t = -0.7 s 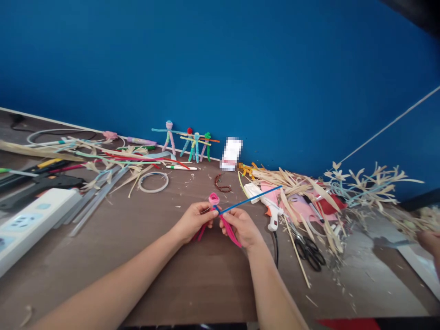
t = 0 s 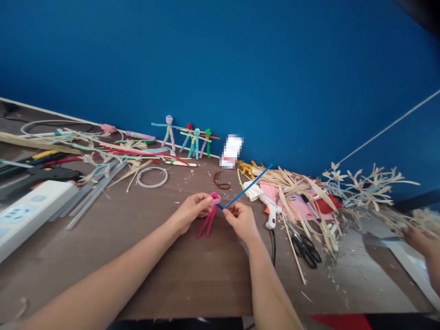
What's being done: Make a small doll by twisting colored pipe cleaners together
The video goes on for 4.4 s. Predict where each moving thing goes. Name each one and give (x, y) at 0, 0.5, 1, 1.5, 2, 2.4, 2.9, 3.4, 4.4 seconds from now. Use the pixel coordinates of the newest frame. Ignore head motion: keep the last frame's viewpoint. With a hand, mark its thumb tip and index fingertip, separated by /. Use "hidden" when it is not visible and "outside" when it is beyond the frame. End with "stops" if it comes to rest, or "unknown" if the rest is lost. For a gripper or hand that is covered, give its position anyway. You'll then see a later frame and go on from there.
pink pipe cleaner doll: (215, 206) (212, 207) (218, 205) (218, 205) (222, 213) (215, 221) (215, 228) (213, 222) (206, 227)
blue pipe cleaner: (243, 192) (242, 190) (242, 180) (225, 174) (233, 182) (224, 186) (227, 184) (228, 185) (223, 194)
left hand: (215, 198)/(215, 201) (219, 204)/(216, 202) (220, 202)/(216, 195) (221, 202)/(219, 201) (221, 213)/(219, 212) (216, 220)/(214, 217) (218, 223)/(211, 221) (212, 225)/(210, 220) (203, 231)/(204, 233)
right hand: (223, 211)/(225, 215) (222, 212)/(223, 216) (227, 209)/(225, 213) (228, 206)/(225, 210) (226, 211)/(231, 216) (219, 217)/(219, 222) (219, 221)/(217, 225) (221, 219)/(223, 227) (221, 226)/(229, 234)

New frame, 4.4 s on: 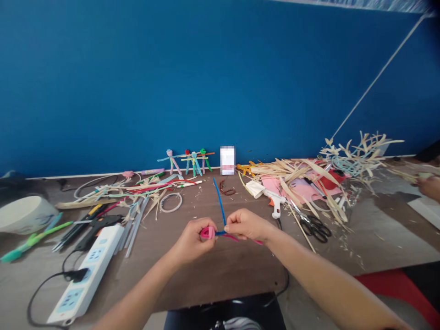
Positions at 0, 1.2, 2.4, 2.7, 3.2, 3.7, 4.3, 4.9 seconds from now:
pink pipe cleaner doll: (214, 233) (222, 236) (214, 219) (219, 227) (217, 217) (217, 217) (220, 227) (219, 219)
blue pipe cleaner: (221, 205) (225, 206) (220, 223) (223, 224) (217, 216) (223, 219) (225, 221) (221, 218)
left hand: (214, 237)/(214, 238) (224, 236)/(220, 236) (212, 220)/(214, 222) (216, 228)/(217, 230) (214, 218)/(213, 221) (213, 218)/(215, 219) (219, 228)/(222, 229) (218, 217)/(217, 217)
right hand: (224, 230)/(232, 234) (235, 206)/(228, 206) (225, 228)/(224, 228) (227, 219)/(226, 221) (222, 219)/(216, 223) (227, 222)/(220, 221) (228, 216)/(227, 217) (222, 225)/(223, 231)

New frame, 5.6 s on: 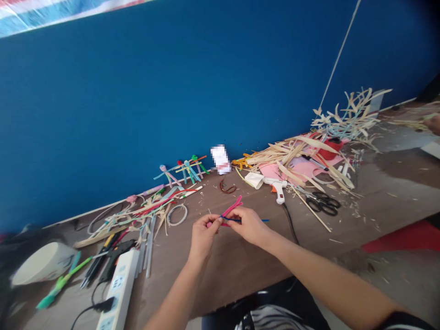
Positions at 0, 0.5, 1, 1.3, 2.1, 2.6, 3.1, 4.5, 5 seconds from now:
pink pipe cleaner doll: (223, 216) (227, 227) (224, 219) (224, 223) (226, 221) (231, 229) (229, 219) (236, 222) (236, 217)
blue pipe cleaner: (235, 220) (231, 223) (225, 219) (230, 223) (225, 220) (233, 228) (228, 217) (234, 220) (233, 217)
left hand: (222, 218)/(221, 219) (223, 227)/(227, 226) (221, 219)/(221, 219) (220, 225)/(224, 224) (221, 221)/(222, 220) (227, 230)/(232, 231) (225, 220)/(226, 221) (232, 222)/(233, 219) (230, 220)/(235, 215)
right hand: (229, 222)/(225, 220) (234, 218)/(234, 221) (229, 223)/(225, 225) (235, 227)/(233, 227) (230, 226)/(232, 235) (240, 224)/(240, 228) (232, 219)/(227, 219) (236, 220)/(235, 223) (236, 216)/(234, 219)

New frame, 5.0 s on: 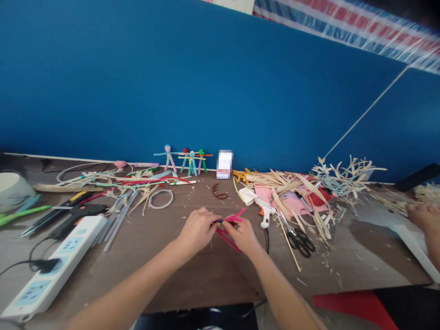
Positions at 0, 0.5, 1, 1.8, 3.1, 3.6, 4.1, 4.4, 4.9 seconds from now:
pink pipe cleaner doll: (224, 224) (224, 224) (215, 224) (218, 238) (216, 233) (223, 234) (218, 232) (218, 238) (221, 243)
blue pipe cleaner: (221, 222) (223, 222) (231, 233) (242, 254) (243, 234) (247, 249) (224, 234) stops
left hand: (218, 224)/(224, 222) (218, 221)/(222, 221) (213, 219)/(213, 223) (221, 234)/(219, 237) (219, 230)/(219, 234) (222, 229)/(222, 234) (212, 225)/(215, 226) (214, 231)/(214, 235) (222, 240)/(221, 243)
right hand: (225, 222)/(221, 225) (224, 228)/(219, 225) (235, 226)/(230, 230) (229, 220)/(230, 219) (231, 219)/(226, 208) (224, 225)/(224, 224) (228, 240)/(224, 239) (233, 243)/(226, 239) (227, 227)/(226, 232)

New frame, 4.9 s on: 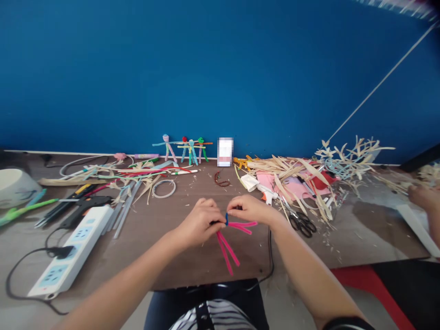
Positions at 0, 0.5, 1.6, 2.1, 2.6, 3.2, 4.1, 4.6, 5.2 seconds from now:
pink pipe cleaner doll: (225, 226) (219, 214) (219, 215) (222, 215) (222, 211) (225, 213) (218, 212) (216, 216) (216, 210)
blue pipe cleaner: (227, 219) (224, 217) (220, 214) (220, 211) (221, 208) (227, 209) (224, 219) (222, 225) (218, 209)
left hand: (225, 224)/(224, 227) (216, 209)/(215, 212) (215, 212)/(216, 214) (216, 211)/(220, 213) (211, 200)/(214, 196) (222, 212)/(218, 215) (214, 212)/(211, 213) (215, 216)/(213, 216) (211, 209)/(212, 211)
right hand: (230, 212)/(229, 216) (227, 223)/(229, 229) (222, 222)/(228, 229) (222, 214)/(220, 208) (229, 205)/(229, 204) (233, 209)/(231, 210) (224, 213)/(224, 211) (221, 215)/(221, 215) (222, 208)/(222, 208)

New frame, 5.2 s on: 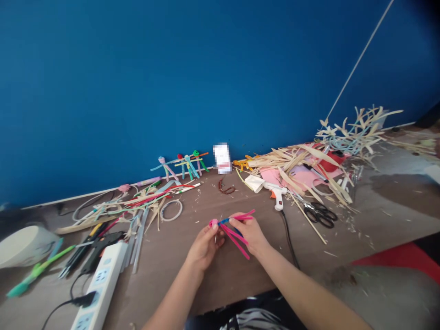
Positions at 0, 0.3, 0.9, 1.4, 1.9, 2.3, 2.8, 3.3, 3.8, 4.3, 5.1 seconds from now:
pink pipe cleaner doll: (224, 224) (226, 224) (224, 225) (222, 225) (223, 224) (226, 226) (228, 227) (223, 227) (229, 240) (224, 232) (227, 235)
blue pipe cleaner: (225, 222) (226, 222) (236, 238) (236, 243) (223, 222) (226, 224) (227, 225) (230, 230) (231, 231) (224, 228) (229, 230)
left hand: (219, 223)/(221, 225) (221, 221)/(225, 226) (221, 224)/(220, 222) (218, 224)/(219, 223) (218, 223)/(222, 228) (220, 227)/(227, 217) (226, 226)/(229, 218) (220, 225)/(223, 225) (225, 235)/(229, 236) (219, 229)/(222, 230) (224, 233)/(229, 234)
right hand: (230, 220)/(230, 219) (233, 222)/(230, 222) (231, 224)/(231, 226) (230, 222)/(230, 227) (228, 222)/(228, 221) (229, 225)/(226, 226) (232, 227)/(226, 217) (234, 235)/(229, 233) (234, 225)/(232, 227) (228, 235)/(231, 245) (232, 229)/(233, 235)

